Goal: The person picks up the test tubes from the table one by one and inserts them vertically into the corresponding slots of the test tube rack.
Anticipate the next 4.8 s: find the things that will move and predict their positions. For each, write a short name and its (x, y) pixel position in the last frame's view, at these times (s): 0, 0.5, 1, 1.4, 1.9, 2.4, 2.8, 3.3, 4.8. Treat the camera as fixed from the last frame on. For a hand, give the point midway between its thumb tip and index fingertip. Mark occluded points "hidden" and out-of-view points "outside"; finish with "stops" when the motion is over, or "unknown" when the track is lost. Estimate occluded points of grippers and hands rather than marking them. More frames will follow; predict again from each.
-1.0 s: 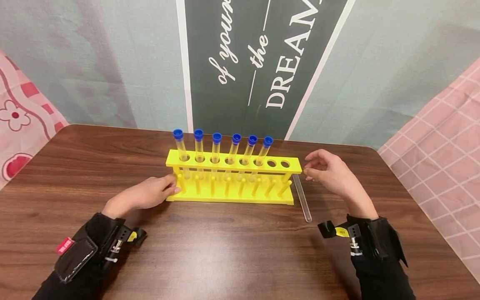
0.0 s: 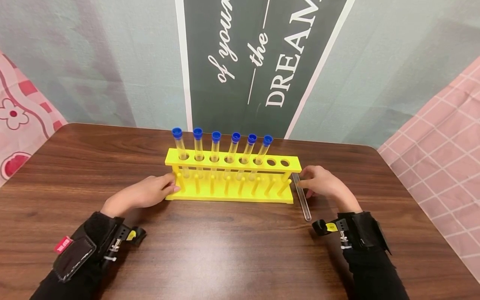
clear test tube with blue cap: (301, 193) (301, 193) (300, 194) (300, 193) (302, 191) (306, 188) (307, 187) (308, 185) (306, 177)
right hand: (304, 181) (303, 185) (303, 187) (304, 188) (307, 186) (310, 184) (312, 183) stops

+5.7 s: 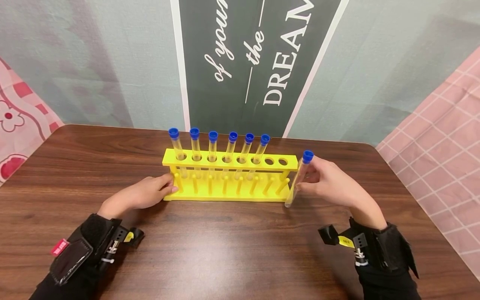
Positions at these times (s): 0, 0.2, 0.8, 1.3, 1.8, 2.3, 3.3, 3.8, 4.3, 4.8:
clear test tube with blue cap: (298, 179) (296, 180) (291, 180) (288, 177) (286, 176) (285, 173) (286, 165) (286, 157) (287, 149) (288, 141)
right hand: (301, 183) (300, 184) (296, 184) (291, 181) (290, 181) (290, 175) (291, 166) (291, 158) (291, 149) (294, 142)

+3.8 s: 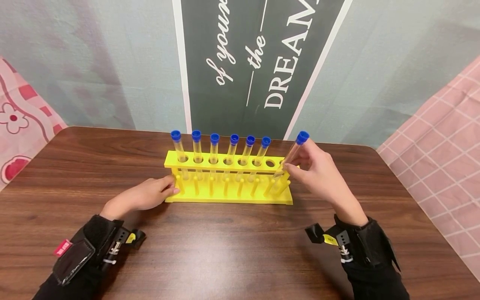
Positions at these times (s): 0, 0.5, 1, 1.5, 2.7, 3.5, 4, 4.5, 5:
clear test tube with blue cap: (287, 161) (288, 153) (290, 145) (292, 140) (285, 143) (279, 150) (276, 154) (274, 159) (273, 161)
right hand: (293, 161) (293, 153) (295, 146) (298, 141) (292, 142) (286, 149) (284, 153) (283, 156) (283, 158)

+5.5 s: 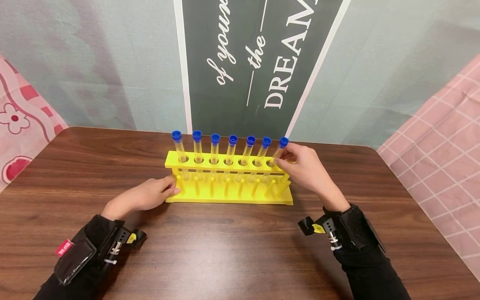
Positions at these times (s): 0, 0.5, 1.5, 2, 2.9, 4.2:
right hand: (282, 160) (282, 161) (284, 159) (288, 159) (302, 159) unknown

